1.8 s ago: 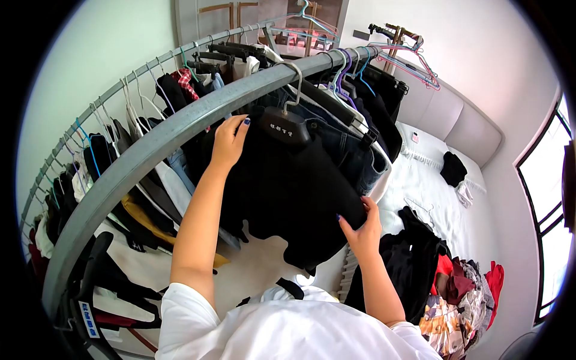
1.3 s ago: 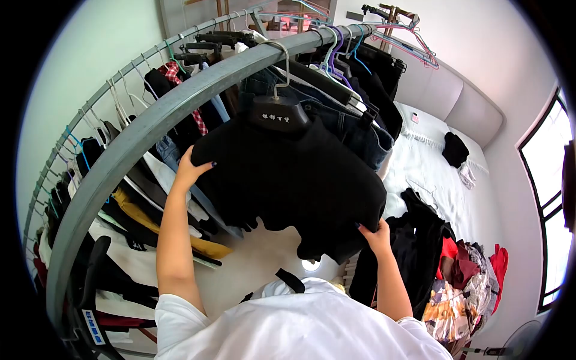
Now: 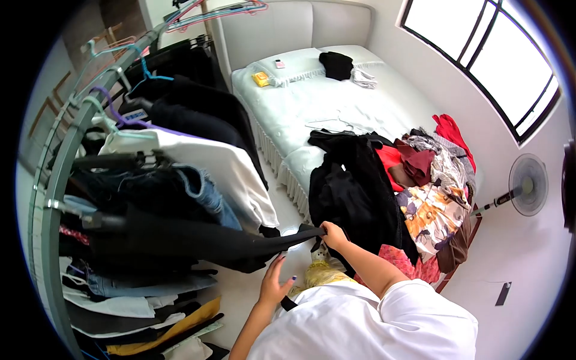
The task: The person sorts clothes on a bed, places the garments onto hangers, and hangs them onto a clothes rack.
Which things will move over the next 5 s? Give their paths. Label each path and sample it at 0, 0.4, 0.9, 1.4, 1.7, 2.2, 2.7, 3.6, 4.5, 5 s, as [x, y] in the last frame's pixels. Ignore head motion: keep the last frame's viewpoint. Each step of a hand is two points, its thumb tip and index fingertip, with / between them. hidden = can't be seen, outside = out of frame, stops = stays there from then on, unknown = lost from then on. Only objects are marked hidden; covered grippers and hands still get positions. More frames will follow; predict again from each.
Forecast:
black long-sleeved sweater: [189, 239] [220, 230] [296, 208] [303, 204] [303, 204] hidden hidden hidden hidden hidden
black furry coat: [356, 198] [356, 198] [356, 198] [356, 198] [350, 182] [371, 180] [451, 178] [399, 204] [413, 200] [413, 200]
left hand: [293, 276]/[284, 260] [323, 236]/[322, 219] [351, 195]/[356, 179] [331, 194]/[328, 181] [324, 196]/[322, 186] [357, 177]/[351, 158] [437, 150]/[441, 146] [360, 187]/[363, 178] [277, 136]/[271, 129] [280, 124]/[273, 121]
right hand: [320, 235]/[322, 228] [341, 215]/[340, 209] [375, 186]/[375, 186] [379, 210]/[393, 193] [373, 212]/[383, 201] [411, 185]/[421, 174] [496, 142]/[513, 138] [377, 185]/[385, 174] [370, 185]/[376, 184] [352, 118]/[356, 119]

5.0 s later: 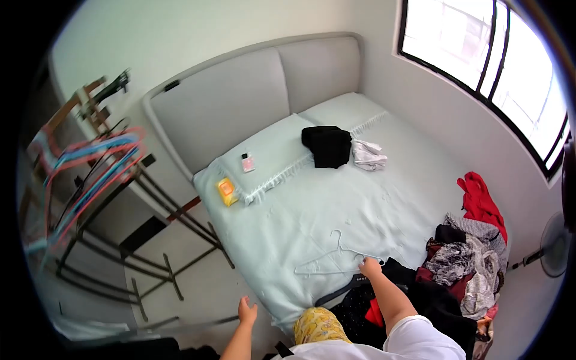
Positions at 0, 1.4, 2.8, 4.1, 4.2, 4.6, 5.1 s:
small folded black garment: hidden [317, 165] [302, 230] stops
large folded black garment: [327, 145] [327, 145] [327, 145] [331, 208] [332, 207] [332, 207] [338, 204]
small black cloth bundle: [449, 234] [449, 234] [449, 234] [449, 234] [449, 234] [451, 240] [381, 245]
left hand: [255, 304]/[246, 296] [345, 163]/[344, 151] [338, 177]/[340, 166] [341, 235]/[342, 229] [342, 235]/[343, 228] [338, 236]/[339, 229] [337, 241]/[335, 235]
right hand: [359, 266]/[364, 262] [378, 226]/[388, 220] [379, 224]/[389, 218] [383, 218]/[392, 213] [400, 218]/[408, 211] [441, 245]/[446, 239] [365, 259]/[366, 256]

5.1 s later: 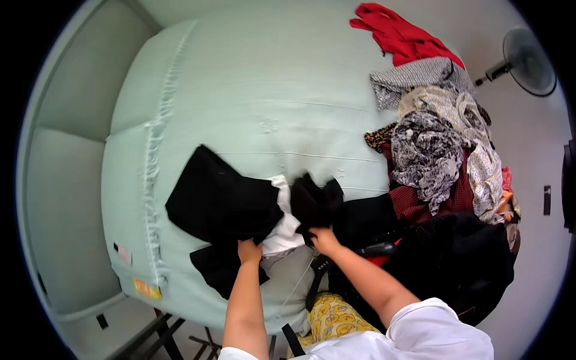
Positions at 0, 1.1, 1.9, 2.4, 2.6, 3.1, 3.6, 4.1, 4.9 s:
large folded black garment: [220, 200] [218, 276] stops
white garment: [284, 225] [281, 225] [304, 329] outside outside [241, 356] [291, 359] outside outside
small black cloth bundle: [315, 200] [311, 224] stops
left hand: [261, 243]/[253, 237] [261, 349]/[263, 357] outside outside unknown
right hand: [311, 238]/[309, 230] [292, 269]/[295, 260] outside outside outside outside outside unknown

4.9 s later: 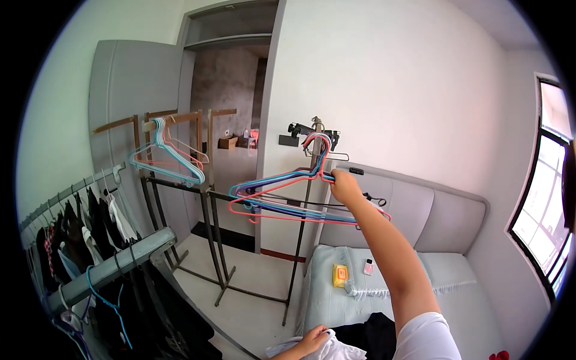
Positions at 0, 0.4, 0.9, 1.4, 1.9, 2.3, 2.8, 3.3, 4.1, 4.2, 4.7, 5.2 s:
white garment: [328, 348] [328, 350] [338, 346] [356, 321] [381, 320] [393, 323] [385, 332] [384, 342] outside outside [364, 359] [380, 345]
bunch of pink and blue hangers: [308, 198] [338, 185] [395, 249] [428, 346] outside outside outside stops
black clip hanger: [315, 202] [345, 188] [398, 255] hidden hidden hidden hidden hidden hidden hidden hidden hidden
left hand: [327, 334]/[329, 333] [329, 332]/[330, 332] [328, 325]/[330, 325] [346, 304]/[349, 303] [369, 302]/[372, 302] [383, 305]/[385, 304] [392, 308]/[394, 309] [359, 342]/[359, 337] outside outside [366, 354]/[369, 356] [356, 325]/[361, 325]
right hand: [333, 182]/[332, 179] [368, 164]/[367, 161] [420, 233]/[422, 231] [431, 341]/[435, 339] outside outside [381, 347]/[393, 332] [410, 347]/[413, 340] outside outside outside/[375, 358] [421, 359]/[421, 357]

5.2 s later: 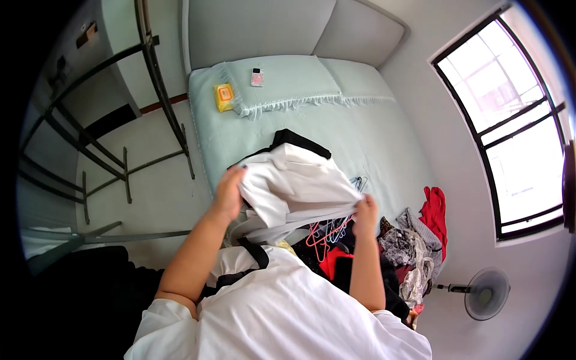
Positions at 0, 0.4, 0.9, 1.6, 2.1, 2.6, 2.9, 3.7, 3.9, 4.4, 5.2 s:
white garment: [292, 189] [345, 177] [307, 213] [289, 151] [304, 156] [318, 159] [316, 163] [293, 169] [283, 173] [267, 175] [263, 185]
black clip hanger: hidden hidden hidden hidden [344, 211] [348, 205] [379, 209] [360, 222] [323, 215] [306, 213] [300, 224]
left hand: [242, 168]/[251, 166] [296, 120]/[304, 120] [268, 176]/[268, 179] [263, 63]/[262, 60] [283, 94]/[280, 94] [300, 108]/[297, 111] [291, 115]/[290, 114] [254, 151]/[251, 153] [241, 172]/[242, 171] [232, 194]/[233, 188] [238, 213]/[241, 206]
right hand: [357, 202]/[356, 198] [424, 205]/[422, 201] [323, 247]/[319, 248] [321, 232]/[327, 234] [332, 228]/[334, 227] [346, 222]/[347, 224] [385, 223]/[383, 225] [390, 233]/[384, 224] [374, 233]/[361, 227] [369, 222]/[355, 219] [363, 226]/[348, 225]

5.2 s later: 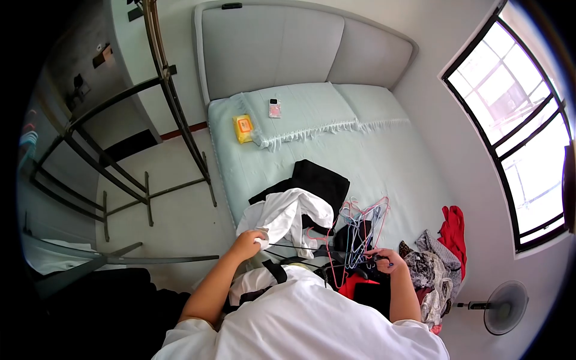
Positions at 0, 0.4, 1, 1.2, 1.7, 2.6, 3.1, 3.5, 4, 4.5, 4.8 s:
white garment: [284, 218] [282, 218] [284, 213] [283, 213] [286, 218] [289, 216] [291, 216] [294, 216] stops
black clip hanger: [320, 253] [315, 258] [313, 242] [311, 240] [301, 243] [288, 222] [292, 226] [291, 232] [297, 235] [298, 237] [302, 238]
left hand: [260, 244]/[263, 237] [260, 252]/[258, 251] [280, 234]/[280, 230] [272, 235]/[273, 233] [260, 242]/[259, 246] [255, 231]/[258, 241] [261, 234]/[261, 243] [259, 233]/[264, 242] [262, 249]/[262, 241] [268, 243]/[269, 238] [277, 262]/[276, 259]
right hand: [379, 254]/[365, 253] [375, 254]/[359, 254] [356, 241]/[341, 239] [352, 240]/[337, 236] [350, 229]/[327, 236] [310, 225]/[306, 226] [314, 227]/[312, 223] [316, 221]/[312, 231] [328, 220]/[322, 231] [325, 230]/[323, 235] [326, 225]/[319, 234]

